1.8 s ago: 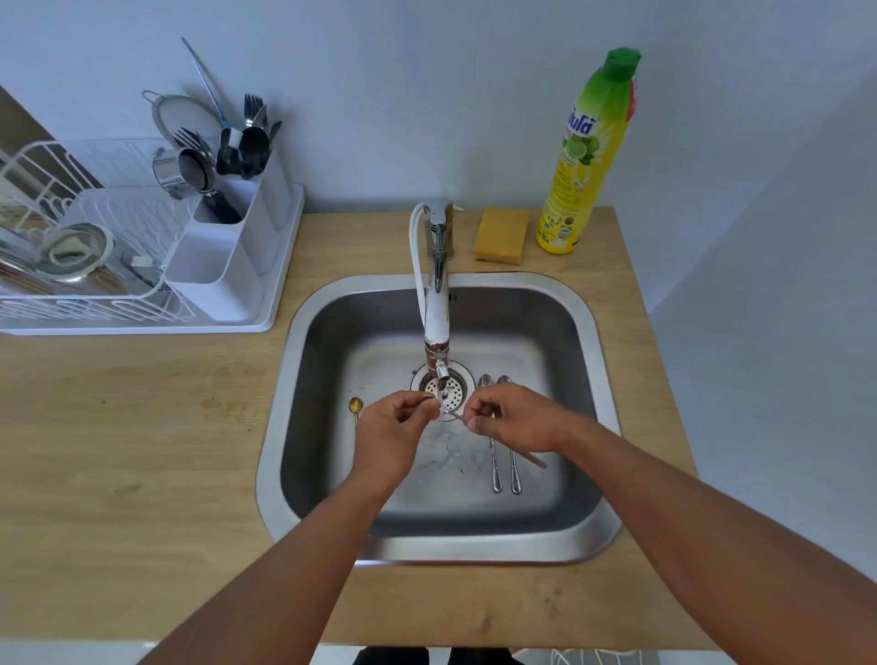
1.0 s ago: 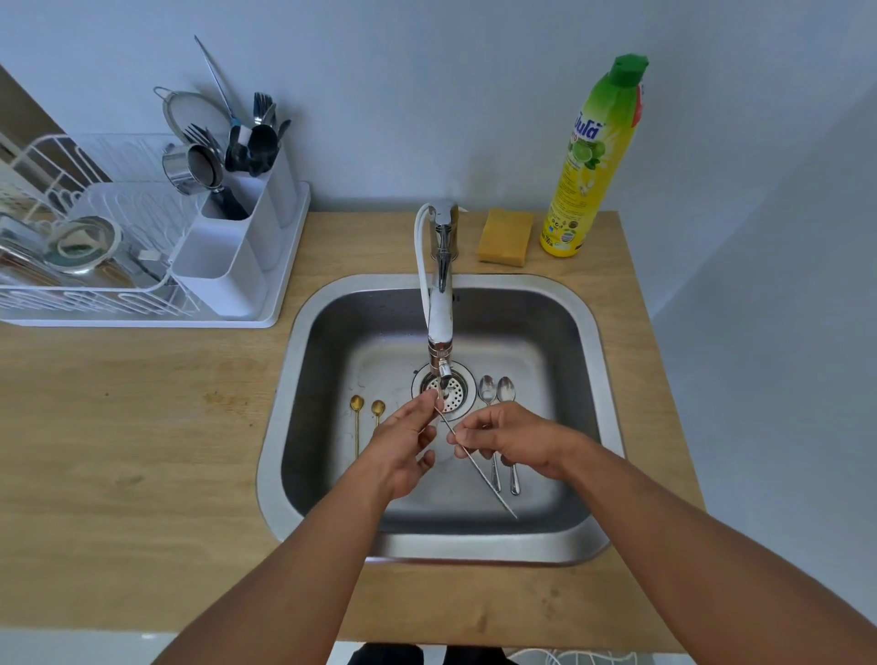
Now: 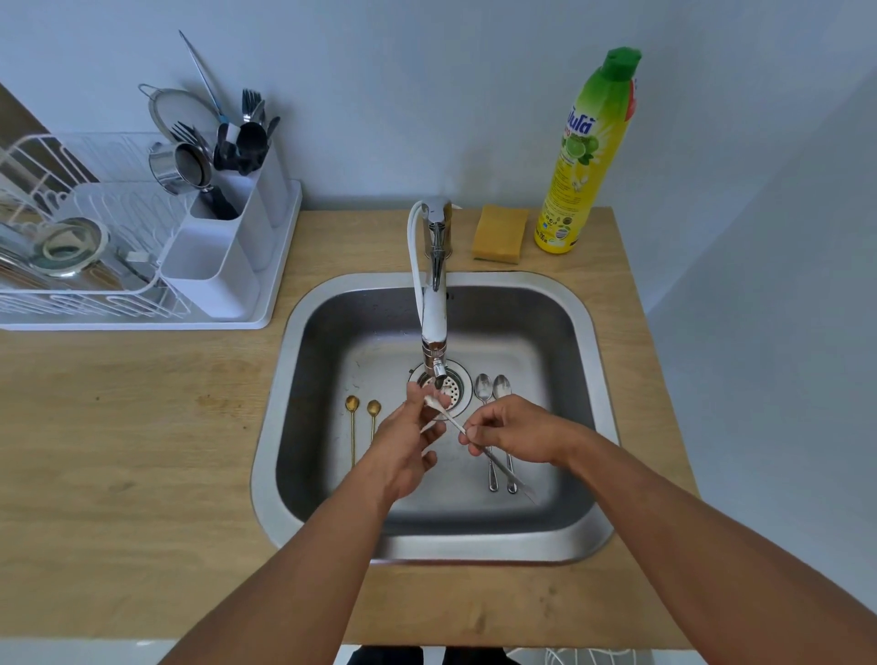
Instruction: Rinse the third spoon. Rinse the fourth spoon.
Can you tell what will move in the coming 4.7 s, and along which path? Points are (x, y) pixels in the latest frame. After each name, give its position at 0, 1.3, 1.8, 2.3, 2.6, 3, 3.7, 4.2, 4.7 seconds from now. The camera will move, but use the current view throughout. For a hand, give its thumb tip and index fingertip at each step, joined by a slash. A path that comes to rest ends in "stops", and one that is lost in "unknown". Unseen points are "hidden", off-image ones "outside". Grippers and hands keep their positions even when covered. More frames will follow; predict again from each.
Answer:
slim silver stirring spoon: (480, 446) (430, 450) (440, 433) (435, 414) (434, 423) (482, 458) (513, 428) (521, 437) (519, 436)
left hand: (418, 381)/(448, 388) (440, 444)/(436, 454) (443, 414)/(448, 431) (429, 410)/(441, 427) (411, 454)/(419, 473) (441, 397)/(447, 408) (384, 440)/(388, 448) (369, 439)/(370, 454) (373, 436)/(369, 449)
right hand: (471, 432)/(470, 445) (445, 399)/(438, 408) (451, 387)/(448, 389) (449, 372)/(447, 379) (451, 381)/(443, 392) (450, 417)/(451, 434) (504, 393)/(500, 402) (527, 400)/(522, 407) (525, 404)/(523, 408)

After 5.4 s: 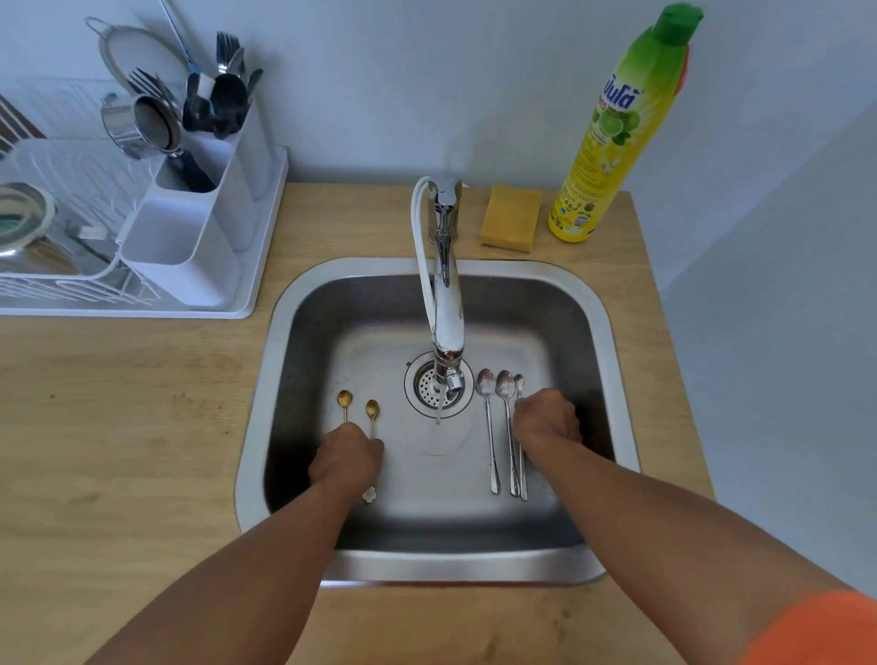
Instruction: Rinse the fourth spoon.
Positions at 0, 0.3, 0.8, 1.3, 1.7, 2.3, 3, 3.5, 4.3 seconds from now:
gold flower-handled spoon: (371, 451) (408, 438) (459, 456) (484, 450) (483, 454) (483, 451) (483, 449) (482, 441) (479, 441)
left hand: (372, 440)/(369, 457) (407, 429)/(400, 457) (436, 433)/(439, 441) (439, 396)/(448, 406) (437, 401)/(444, 413) (434, 410)/(447, 415) (452, 413)/(451, 417) (430, 401)/(446, 401) (445, 416)/(442, 393)
right hand: (530, 406)/(532, 410) (461, 403)/(459, 414) (443, 425)/(449, 432) (455, 422)/(454, 431) (451, 427)/(452, 440) (455, 426)/(457, 440) (457, 427)/(453, 442) (459, 418)/(461, 434) (457, 418)/(452, 436)

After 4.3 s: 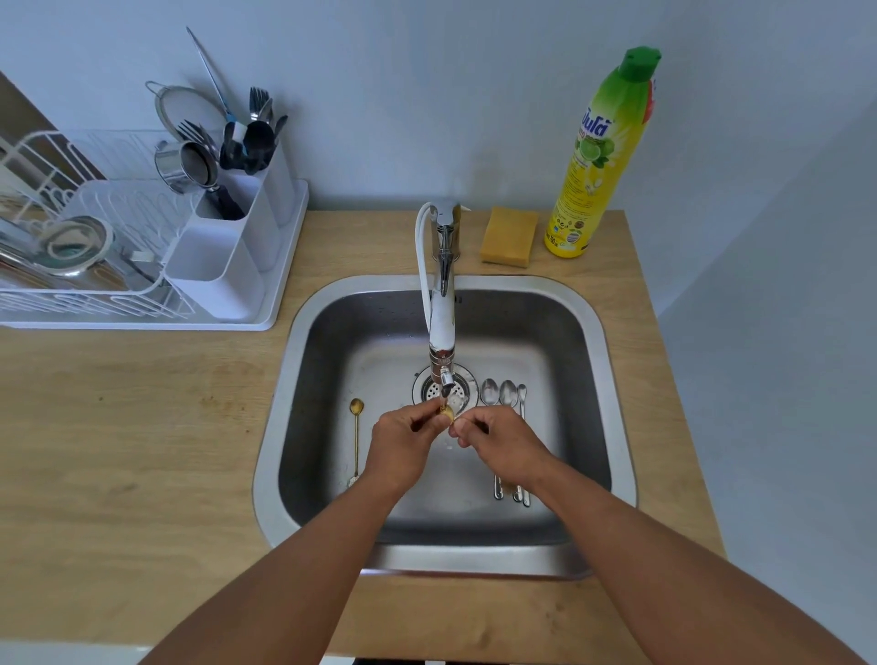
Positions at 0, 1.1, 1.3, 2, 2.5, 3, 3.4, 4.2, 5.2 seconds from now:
gold flower-handled spoon: (477, 441) (462, 460) (454, 461) (438, 441) (437, 445) (438, 434) (438, 443) (439, 441) (457, 435)
left hand: (446, 420)/(444, 398) (440, 406)/(445, 410) (444, 403)/(445, 407) (450, 406)/(452, 423) (453, 415)/(459, 425) (435, 420)/(453, 432) (439, 429)/(451, 442) (449, 425)/(443, 437) (429, 402)/(431, 412)
right hand: (458, 422)/(453, 438) (447, 429)/(449, 450) (444, 430)/(446, 452) (449, 424)/(452, 445) (461, 408)/(455, 416) (450, 404)/(446, 413) (445, 411)/(444, 423) (444, 408)/(441, 421) (464, 434)/(468, 446)

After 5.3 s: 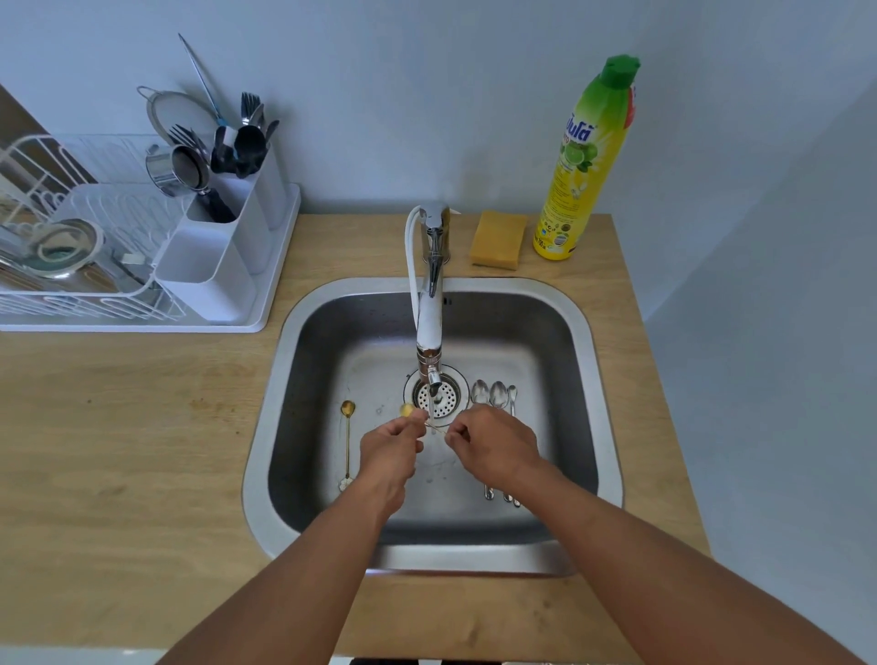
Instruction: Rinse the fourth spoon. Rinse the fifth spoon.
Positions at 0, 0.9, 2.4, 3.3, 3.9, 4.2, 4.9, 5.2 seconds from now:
gold flower-handled spoon: (447, 435) (431, 431) (520, 441) stops
gold flower-handled spoon: (347, 446) (347, 446) (348, 441) (421, 449) (447, 460) (450, 458) (451, 453) (450, 461)
left hand: (421, 409)/(423, 420) (425, 423)/(434, 432) (353, 445)/(344, 458) (424, 446)/(415, 469) (437, 416)/(434, 420) (429, 404)/(435, 413) (425, 410)/(439, 412) (435, 422)/(445, 414)
right hand: (450, 428)/(455, 444) (428, 415)/(423, 424) (533, 427)/(529, 428) (429, 425)/(430, 436) (434, 437)/(438, 447) stops

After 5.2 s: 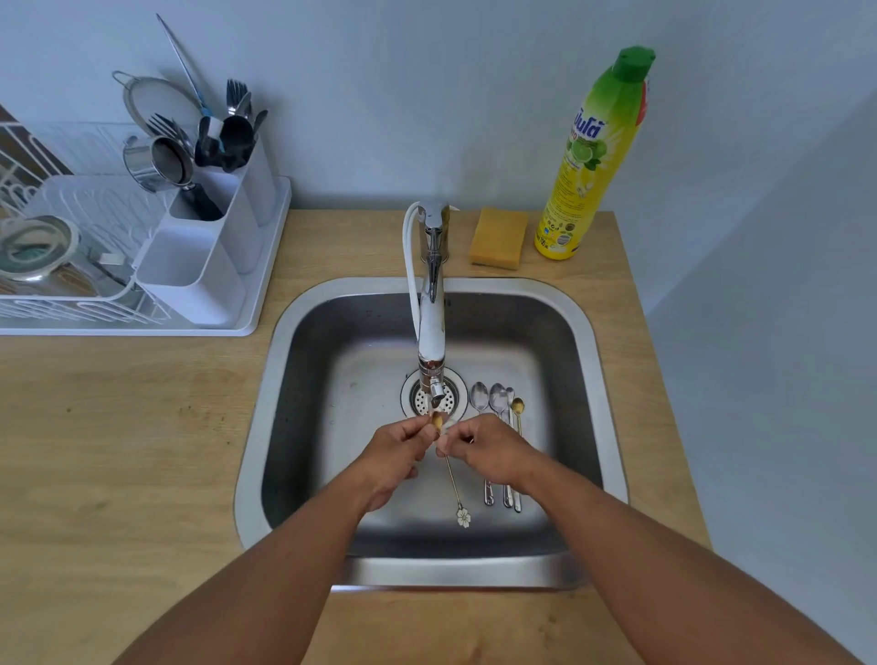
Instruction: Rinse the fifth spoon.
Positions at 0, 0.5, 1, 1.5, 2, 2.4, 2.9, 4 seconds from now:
gold flower-handled spoon: (451, 472) (451, 471) (450, 463) (451, 461) (436, 448) (426, 454) (417, 433) (433, 452)
left hand: (434, 428)/(445, 419) (432, 406)/(449, 424) (433, 418)/(440, 421) (425, 399)/(439, 419) (437, 398)/(440, 402) (432, 405)/(436, 417) (417, 390)/(419, 398) (440, 428)/(440, 441)
right hand: (439, 441)/(438, 454) (438, 438)/(437, 457) (443, 430)/(439, 449) (438, 430)/(434, 447) (433, 419)/(444, 442) (426, 429)/(430, 449) (419, 452)/(413, 466) (433, 413)/(439, 418)

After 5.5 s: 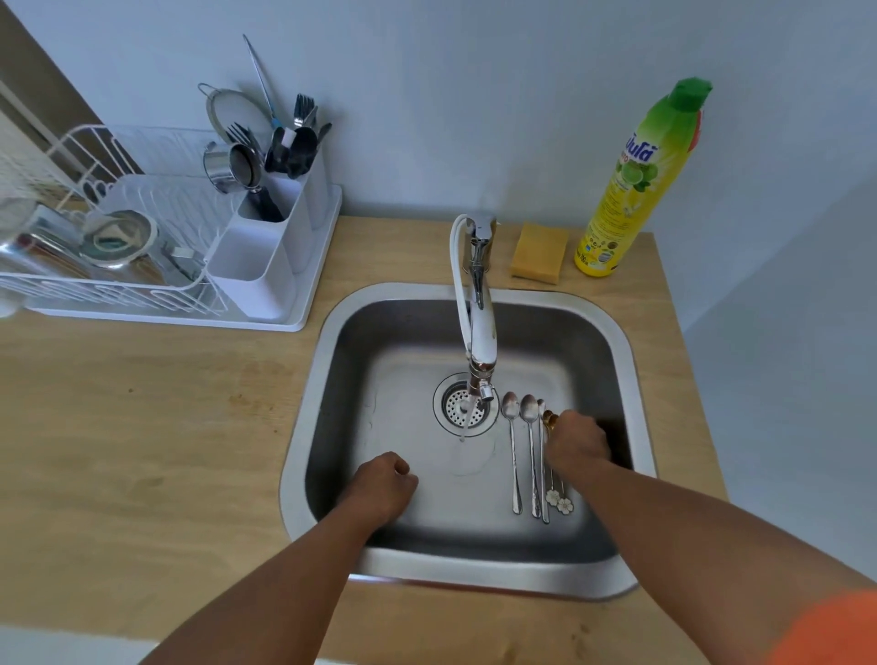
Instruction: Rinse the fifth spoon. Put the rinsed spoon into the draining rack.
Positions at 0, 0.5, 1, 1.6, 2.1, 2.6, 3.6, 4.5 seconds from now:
long silver spoon: (514, 452) (514, 452) (514, 452) (514, 452) (514, 452) (515, 452) (485, 472) (338, 320)
long silver spoon: (532, 455) (532, 455) (532, 455) (532, 455) (532, 455) (532, 455) (529, 459) (438, 461)
left hand: (414, 474)/(408, 473) (403, 425)/(398, 429) (445, 222)/(447, 207) (452, 268)/(481, 233) (443, 433)/(435, 439) (518, 433)/(495, 439) (494, 467)/(483, 471) (340, 327)/(335, 334)
right hand: (567, 444)/(564, 442) (570, 449)/(561, 447) (557, 447)/(553, 435) (537, 452)/(539, 452) (538, 453)/(540, 458) (533, 453)/(538, 457) (529, 451)/(531, 454) (437, 454)/(441, 464)

